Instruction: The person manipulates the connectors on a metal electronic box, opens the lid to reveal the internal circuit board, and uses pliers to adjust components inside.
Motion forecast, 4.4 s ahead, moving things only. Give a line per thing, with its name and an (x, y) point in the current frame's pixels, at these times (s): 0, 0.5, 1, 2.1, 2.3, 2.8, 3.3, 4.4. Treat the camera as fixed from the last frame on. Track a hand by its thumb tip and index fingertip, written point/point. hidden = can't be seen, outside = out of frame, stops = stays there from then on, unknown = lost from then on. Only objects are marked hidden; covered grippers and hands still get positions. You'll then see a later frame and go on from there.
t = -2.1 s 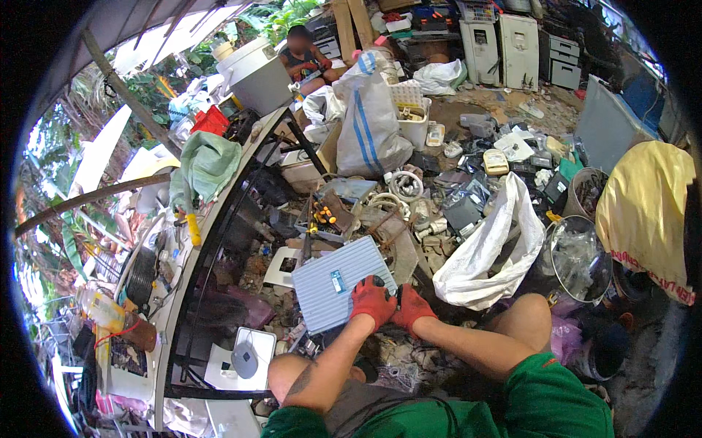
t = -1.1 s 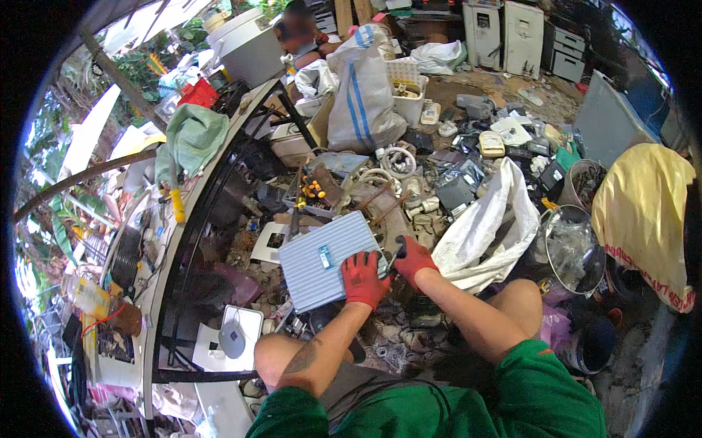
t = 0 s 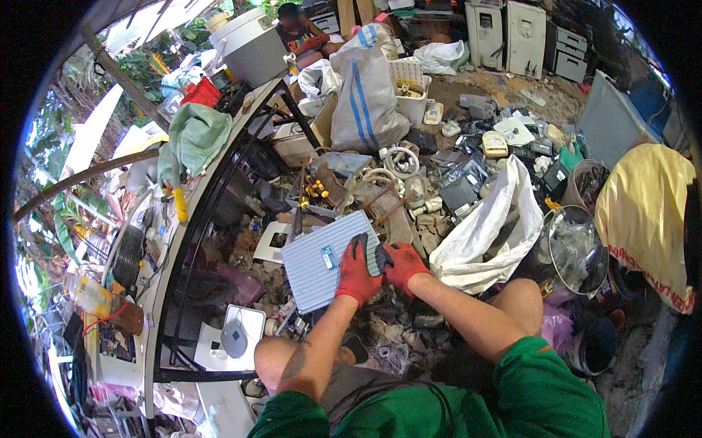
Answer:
metal hex key: (380, 265) (371, 269) (390, 273) (386, 255) (385, 257) (382, 256) (373, 268) (398, 277)
left hand: (386, 270)/(366, 239) (370, 272)/(368, 247) (377, 280)/(374, 255) (379, 278)/(372, 243) (371, 274)/(371, 240) (376, 270)/(375, 240) (378, 272)/(372, 255) (389, 281)/(382, 261)
right hand: (386, 267)/(384, 245) (384, 277)/(371, 264) (399, 288)/(390, 278) (390, 260)/(389, 241) (387, 265)/(390, 241) (390, 264)/(390, 246) (387, 272)/(382, 258) (403, 286)/(402, 276)

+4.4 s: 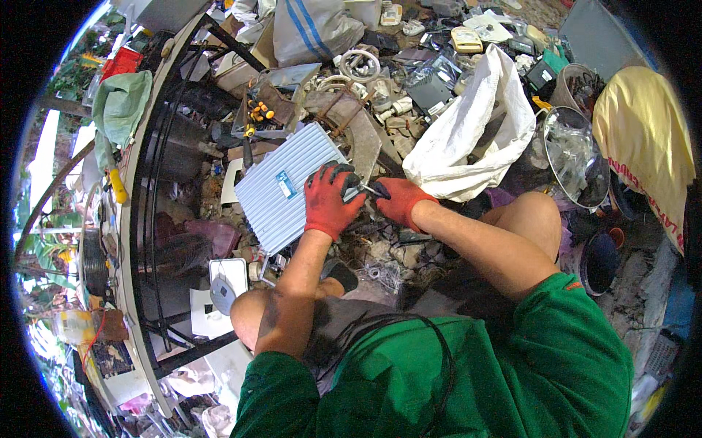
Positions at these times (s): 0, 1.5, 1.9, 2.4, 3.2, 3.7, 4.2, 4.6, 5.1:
metal hex key: (371, 191) (343, 182) (351, 187) (356, 185) (364, 181) (371, 168) (372, 148) (367, 157) (366, 162)
right hand: (378, 201)/(376, 189) (360, 191)/(356, 168) (364, 192)/(366, 174) (356, 222)/(371, 180) (375, 186)/(375, 178) (380, 167)/(380, 157) (381, 157)/(376, 157) (380, 164)/(375, 161) (377, 170)/(373, 166)

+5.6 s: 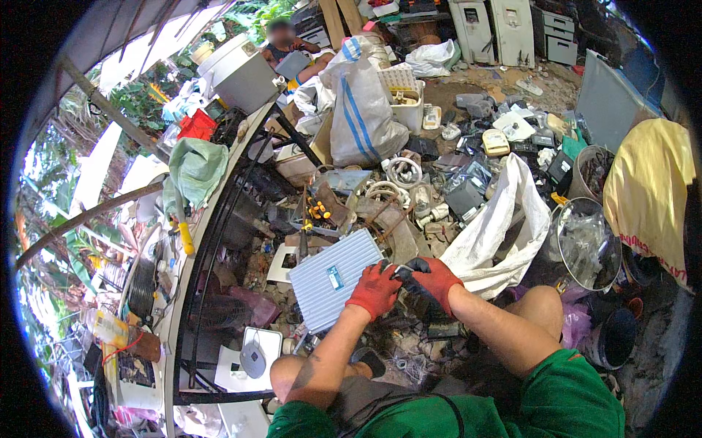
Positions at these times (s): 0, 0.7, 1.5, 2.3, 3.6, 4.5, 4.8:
metal hex key: (401, 267) (399, 272) (401, 269) (404, 269) hidden (402, 269) (390, 288)
left hand: (395, 296)/(394, 284) (391, 300)/(394, 287) (394, 296)/(397, 281) (396, 294)/(398, 281) (370, 256)/(371, 251) (156, 258)/(145, 249) (286, 275)/(269, 268)
right hand: (410, 274)/(408, 271) (404, 280)/(398, 278) (409, 276)/(406, 274) (412, 276)/(408, 273) (417, 258)/(412, 255) (408, 280)/(402, 273) (398, 286)/(393, 290)

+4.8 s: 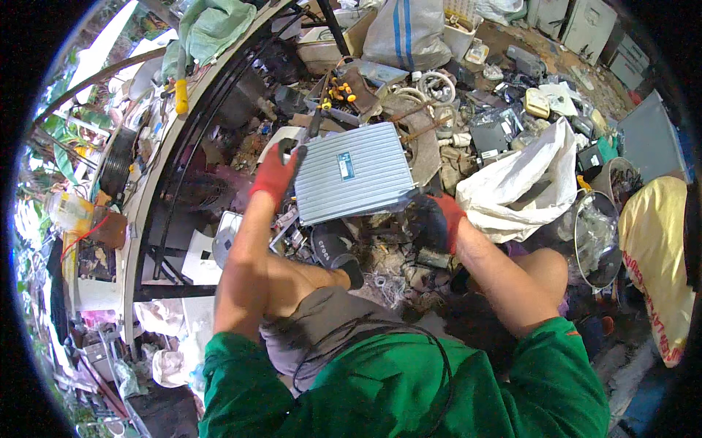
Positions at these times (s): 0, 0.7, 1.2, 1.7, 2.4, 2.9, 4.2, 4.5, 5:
ribbed grey metal electronic box: (352, 173) (388, 177) (386, 186) (391, 181) stops
metal hex key: (414, 193) (439, 179) hidden hidden (441, 234) (439, 235) (435, 237) stops
left hand: (302, 146)/(282, 136) (337, 167)/(330, 161) (352, 207)/(330, 199) (364, 204)/(338, 175) (424, 242)/(437, 214) stops
right hand: (424, 194)/(414, 196) (449, 174)/(439, 173) (439, 153)/(430, 151) (428, 146)/(422, 147) (448, 245)/(449, 238) (445, 247)/(446, 238) (441, 253)/(445, 246) stops

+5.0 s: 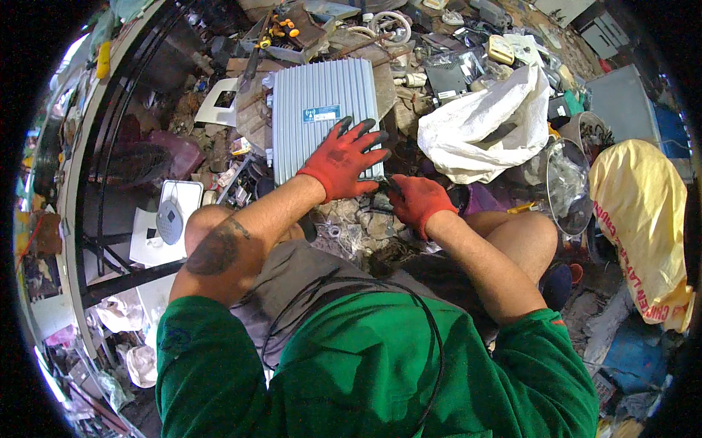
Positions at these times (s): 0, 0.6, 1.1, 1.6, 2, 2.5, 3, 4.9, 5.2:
metal hex key: (382, 180) (381, 179) (383, 180) (384, 181) (385, 181) (384, 179) (390, 165) (372, 162) (373, 165)
left hand: (373, 185)/(386, 151) (364, 188)/(385, 159) (374, 182)/(382, 164) (376, 189)/(382, 171) (374, 185)/(382, 164) (370, 185)/(379, 165) (372, 181)/(377, 130) (362, 173)/(372, 135) (357, 183)/(370, 140)
right hand: (393, 196)/(399, 191) (403, 199)/(398, 185) (388, 188)/(393, 179) (391, 191)/(395, 186) (391, 188)/(400, 180) (408, 189)/(407, 178) (402, 169)/(410, 162) (377, 185)/(376, 148) (376, 185)/(384, 149)

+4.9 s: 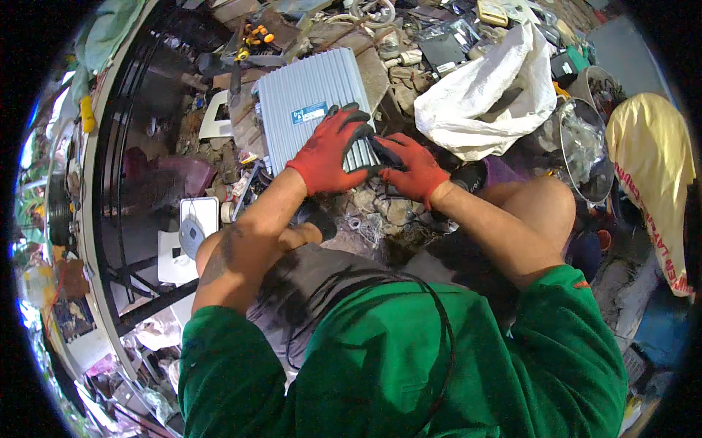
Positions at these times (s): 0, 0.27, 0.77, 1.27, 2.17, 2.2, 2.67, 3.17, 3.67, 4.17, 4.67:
metal hex key: (374, 153) (376, 157) (366, 157) (371, 167) (369, 170) (369, 171) (374, 180) (375, 180) (375, 171) (383, 153) (372, 164)
left hand: (365, 166)/(369, 126) (362, 176)/(368, 131) (366, 174)/(365, 138) (366, 184)/(356, 173) (366, 177)/(357, 159) (367, 177)/(358, 160) (366, 190)/(366, 171) (361, 186)/(368, 141) (365, 179)/(368, 140) (364, 177)/(359, 127) (363, 175)/(356, 124)
right hand: (383, 176)/(376, 138) (382, 176)/(384, 138) (383, 181)/(381, 140) (381, 178)/(378, 140) (380, 178)/(378, 142) (379, 178)/(378, 142) (383, 177)/(379, 141) (364, 206)/(385, 146) (399, 189)/(388, 164) (391, 155)/(386, 132) (374, 167)/(381, 134)

